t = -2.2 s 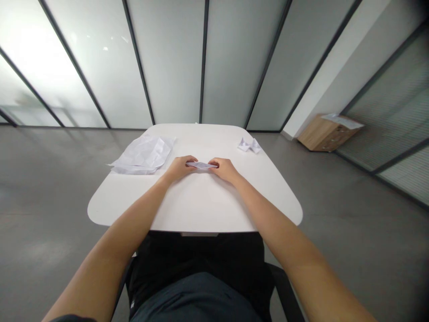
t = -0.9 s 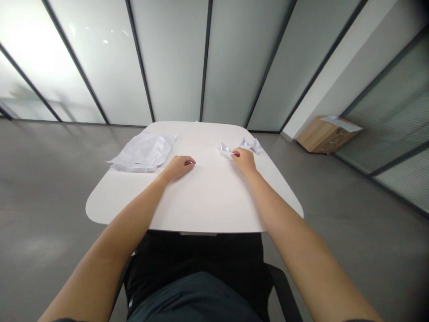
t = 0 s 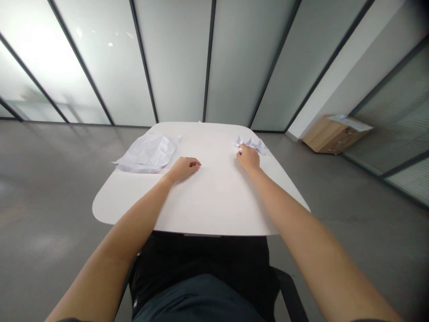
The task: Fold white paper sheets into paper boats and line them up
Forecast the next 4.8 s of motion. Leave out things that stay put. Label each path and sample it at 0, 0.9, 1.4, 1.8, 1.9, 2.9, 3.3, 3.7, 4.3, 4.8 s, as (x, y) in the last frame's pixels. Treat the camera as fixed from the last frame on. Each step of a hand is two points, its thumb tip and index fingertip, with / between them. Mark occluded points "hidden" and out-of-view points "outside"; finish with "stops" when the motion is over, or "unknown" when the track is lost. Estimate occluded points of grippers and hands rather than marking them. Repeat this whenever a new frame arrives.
creased white paper sheet: (153, 150) (156, 151) (181, 152) (197, 159) (204, 162) (204, 168) stops
left hand: (198, 167)/(200, 166) (169, 162)/(171, 151) (195, 163)/(199, 157) (220, 184)/(217, 181) (223, 187)/(222, 186) (194, 173)/(194, 161) (189, 165)/(188, 155) (191, 166)/(191, 156) (190, 162)/(189, 149) (190, 159)/(183, 149)
right hand: (241, 153)/(239, 147) (232, 162)/(230, 162) (229, 163)/(227, 159) (218, 163)/(215, 158) (216, 166)/(215, 158) (220, 175)/(219, 162) (225, 166)/(225, 159) (223, 167)/(224, 163) (223, 167)/(221, 154) (225, 168)/(224, 157)

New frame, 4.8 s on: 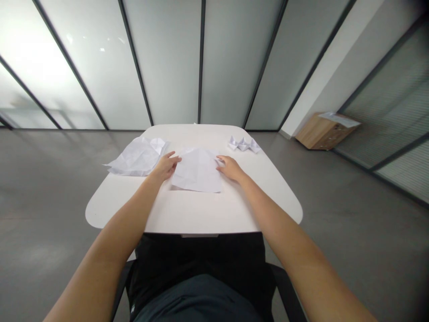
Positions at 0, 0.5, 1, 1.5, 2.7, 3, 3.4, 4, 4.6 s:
left hand: (183, 160)/(176, 151) (180, 161)/(178, 150) (182, 160)/(181, 152) (184, 161)/(183, 158) (185, 165)/(186, 155) (185, 166)/(190, 164) (199, 171)/(202, 168) (200, 178)/(200, 165) (193, 181)/(186, 160)
right hand: (218, 168)/(217, 157) (219, 163)/(222, 152) (220, 162)/(221, 156) (224, 162)/(225, 158) (219, 163)/(219, 159) (218, 165)/(214, 162) (206, 170)/(205, 166) (202, 177)/(203, 164) (206, 179)/(208, 163)

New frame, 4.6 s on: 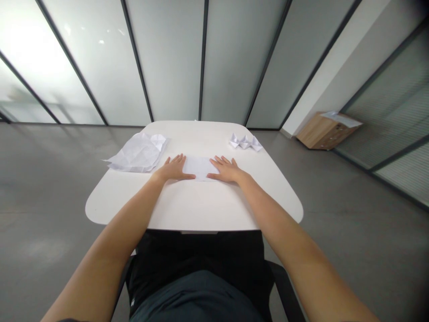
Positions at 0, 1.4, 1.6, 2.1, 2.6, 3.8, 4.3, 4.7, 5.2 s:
creased white paper sheet: (200, 168) (207, 164) (209, 164) (206, 159) (201, 163) (198, 168) stops
left hand: (194, 178)/(187, 157) (207, 161)/(211, 158) (203, 156)/(208, 155) (193, 151)/(194, 150) (189, 161)/(185, 149) (186, 167)/(191, 159) (196, 170)/(197, 164) stops
right hand: (207, 176)/(209, 160) (207, 154)/(203, 163) (207, 161)/(205, 159) (217, 158)/(212, 154) (216, 162)/(220, 159) (204, 170)/(201, 164) stops

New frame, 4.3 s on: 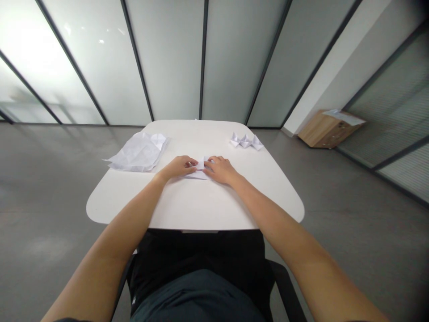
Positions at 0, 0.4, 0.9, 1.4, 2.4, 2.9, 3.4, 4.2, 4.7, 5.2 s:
right hand: (204, 170)/(203, 164) (204, 171)/(203, 164) (204, 168)/(202, 165) (203, 169)/(202, 159) (203, 171)/(200, 160) (208, 168)/(211, 155) (217, 164)/(222, 148) (216, 168)/(210, 164) (213, 169)/(209, 166) (209, 167)/(207, 166)

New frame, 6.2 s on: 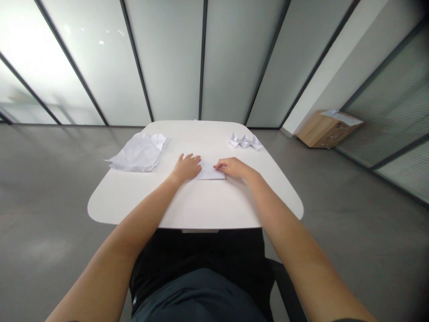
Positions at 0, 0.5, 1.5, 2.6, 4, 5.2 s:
left hand: (199, 165)/(202, 159) (199, 165)/(202, 158) (201, 172)/(201, 158) (190, 171)/(195, 169) (198, 170)/(194, 165) (192, 170)/(192, 165)
right hand: (219, 169)/(215, 170) (227, 173)/(224, 175) (204, 182)/(202, 170) (218, 172)/(212, 168) (214, 169)/(214, 168) (218, 171)/(217, 166)

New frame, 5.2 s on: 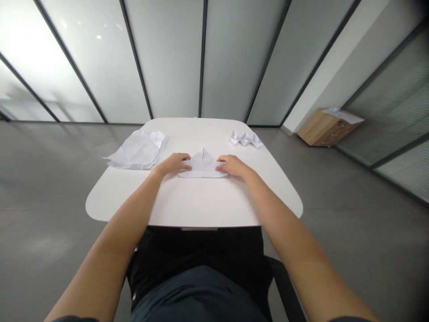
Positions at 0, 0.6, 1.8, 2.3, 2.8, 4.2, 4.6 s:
left hand: (190, 168)/(190, 163) (186, 160)/(190, 161) (188, 166)/(200, 164) (193, 166)/(192, 167) (191, 163)/(191, 156) (190, 164)/(200, 163) (190, 161)/(197, 160)
right hand: (217, 169)/(215, 164) (220, 160)/(216, 160) (213, 168)/(204, 165) (219, 167)/(213, 167) (215, 164)/(214, 158) (212, 162)/(210, 164) (217, 163)/(213, 163)

